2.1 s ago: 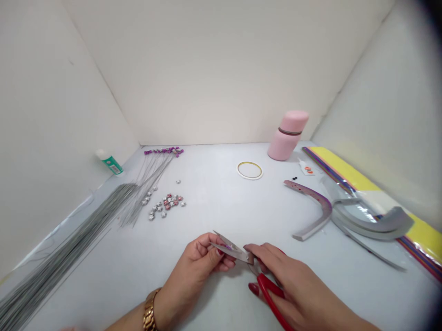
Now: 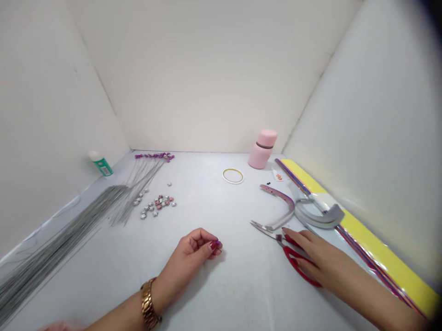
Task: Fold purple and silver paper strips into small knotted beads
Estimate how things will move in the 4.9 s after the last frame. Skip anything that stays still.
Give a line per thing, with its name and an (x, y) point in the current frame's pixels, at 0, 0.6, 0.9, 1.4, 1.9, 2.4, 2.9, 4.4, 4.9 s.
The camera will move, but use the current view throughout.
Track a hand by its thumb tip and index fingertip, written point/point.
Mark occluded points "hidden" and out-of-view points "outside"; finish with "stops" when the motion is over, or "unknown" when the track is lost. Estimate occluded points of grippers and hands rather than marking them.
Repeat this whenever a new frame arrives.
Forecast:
purple folded paper bead: (218, 245) (222, 251) (223, 247) (224, 251) (225, 253) (222, 255) (222, 259) (224, 259) (225, 263)
left hand: (218, 242)/(220, 246) (220, 253)/(226, 246) (221, 249)/(227, 250) (221, 253)/(228, 254) (220, 259)/(230, 259) (219, 261)/(227, 258) (215, 261)/(217, 270) (220, 259)/(220, 272) (217, 264)/(216, 282)
right hand: (298, 251)/(283, 233) (226, 241)/(228, 263) (227, 239)/(227, 262) (227, 242)/(228, 260) (226, 243)/(230, 264) (223, 245)/(227, 267) (223, 248)/(225, 271) (225, 249)/(229, 273) (226, 263)/(231, 281)

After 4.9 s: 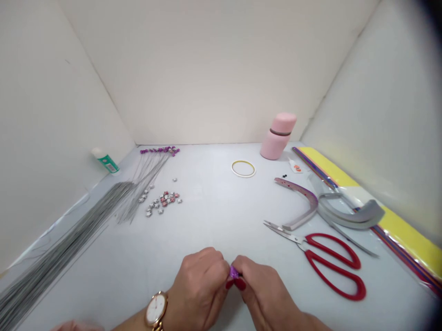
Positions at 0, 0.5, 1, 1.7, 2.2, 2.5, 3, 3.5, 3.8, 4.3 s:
purple folded paper bead: (234, 273) (234, 273) (234, 272) (233, 274) (234, 275) (234, 264) (232, 268) (231, 270) (231, 270) (234, 260)
left hand: (225, 274)/(224, 296) (228, 279)/(227, 297) (229, 275)/(225, 293) (230, 272)/(227, 291) (229, 274)/(233, 296) (229, 264)/(230, 283) (229, 269)/(230, 288) unknown
right hand: (236, 273)/(242, 294) (234, 276)/(246, 297) (237, 274)/(237, 293) (239, 272)/(239, 289) (238, 274)/(238, 292) (238, 264)/(234, 273) (236, 270)/(234, 286) (237, 269)/(239, 295) (240, 272)/(238, 292) (243, 263)/(233, 261)

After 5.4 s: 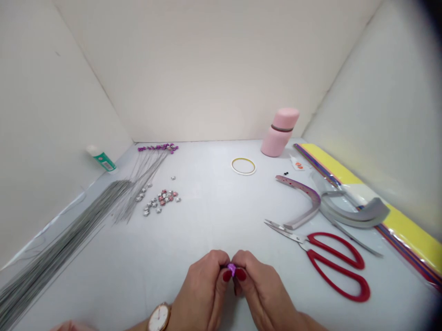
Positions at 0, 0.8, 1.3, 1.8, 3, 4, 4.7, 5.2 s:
left hand: (230, 269)/(233, 283) (236, 276)/(230, 279) (230, 276)/(227, 293) (225, 274)/(224, 294) (225, 269)/(223, 287) (231, 270)/(229, 283) (228, 274)/(227, 295) (226, 260)/(226, 281)
right hand: (239, 269)/(236, 286) (242, 270)/(236, 278) (239, 270)/(237, 289) (241, 270)/(240, 293) (240, 271)/(232, 281) (242, 272)/(226, 266) (244, 273)/(240, 292) (240, 263)/(234, 278)

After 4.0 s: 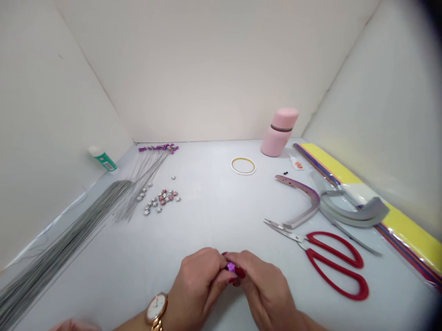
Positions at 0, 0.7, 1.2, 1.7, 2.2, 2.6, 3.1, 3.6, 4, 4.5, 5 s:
purple folded paper bead: (231, 267) (233, 270) (232, 261) (232, 258) (231, 262) (233, 271) (234, 263) (233, 266) (231, 262) (231, 260) (235, 270)
left hand: (231, 268)/(228, 281) (227, 272)/(227, 292) (225, 258)/(226, 279) (229, 262)/(232, 275) (226, 264)/(234, 284) (227, 270)/(233, 289) (225, 270)/(225, 285) (223, 272)/(230, 290) (225, 264)/(232, 276) (226, 265)/(227, 281) (227, 277)/(233, 289)
right hand: (242, 270)/(225, 264) (243, 271)/(239, 290) (239, 262)/(233, 276) (235, 249)/(235, 274) (237, 257)/(235, 278) (238, 268)/(240, 290) (239, 265)/(239, 285) (244, 268)/(240, 286) (242, 264)/(230, 259) (241, 267)/(231, 263) (247, 270)/(240, 287)

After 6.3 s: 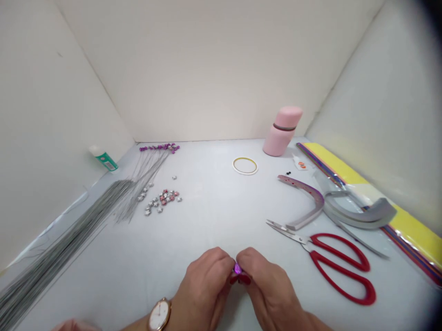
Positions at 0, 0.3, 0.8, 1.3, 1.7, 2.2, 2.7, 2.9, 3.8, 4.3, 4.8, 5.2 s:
purple folded paper bead: (238, 269) (239, 275) (235, 263) (235, 258) (235, 263) (232, 263) (231, 254) stops
left hand: (231, 275)/(238, 285) (231, 282)/(246, 284) (230, 267)/(239, 271) (230, 266)/(241, 255) (228, 270)/(232, 278) (224, 270)/(230, 283) (228, 254)/(233, 268) (229, 253)/(233, 269) (236, 253)/(237, 262) (228, 245)/(229, 266) (231, 257)/(240, 256) (232, 260)/(240, 257)
right hand: (247, 269)/(242, 287) (249, 273)/(242, 295) (245, 268)/(236, 260) (244, 265)/(237, 260) (245, 268)/(233, 268) (242, 269)/(233, 276) (239, 258)/(233, 258) (239, 259)/(230, 259) (242, 260)/(229, 255) (237, 259)/(230, 263) (237, 247)/(239, 271) (237, 247)/(237, 273)

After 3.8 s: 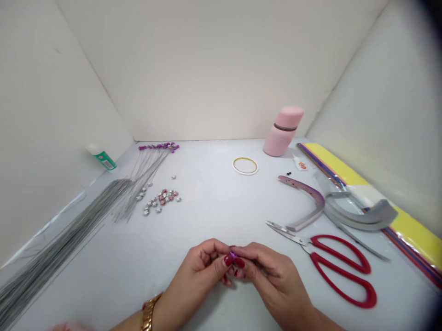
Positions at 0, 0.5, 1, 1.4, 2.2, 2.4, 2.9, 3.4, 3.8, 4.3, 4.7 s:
purple folded paper bead: (233, 257) (231, 259) (234, 257) (232, 258) (155, 205) stops
bundle of purple paper strips: (320, 200) (320, 200) (320, 200) (320, 200) (320, 200) (320, 200) (320, 200) (339, 205) (342, 198) (405, 219) (405, 219)
single silver paper strip: (360, 242) (360, 242) (360, 242) (360, 242) (360, 242) (360, 242) (360, 242) (360, 242) (360, 242) (322, 201) (252, 216)
left hand: (236, 255)/(237, 264) (228, 247)/(229, 268) (231, 259)/(240, 258) (231, 262)/(240, 259) (179, 224)/(180, 212) (217, 256)/(228, 256) (210, 267)/(210, 289) (226, 268)/(222, 280) (226, 268)/(222, 281) (226, 268)/(222, 280) (226, 266)/(228, 262)
right hand: (242, 262)/(229, 257) (237, 261)/(230, 265) (237, 249)/(239, 274) (238, 249)/(237, 275) (237, 251)/(228, 268) (234, 257)/(229, 275) (244, 239)/(237, 250) (318, 204)/(326, 218) (316, 205)/(313, 215) (333, 208)/(332, 208) (284, 232)/(270, 232)

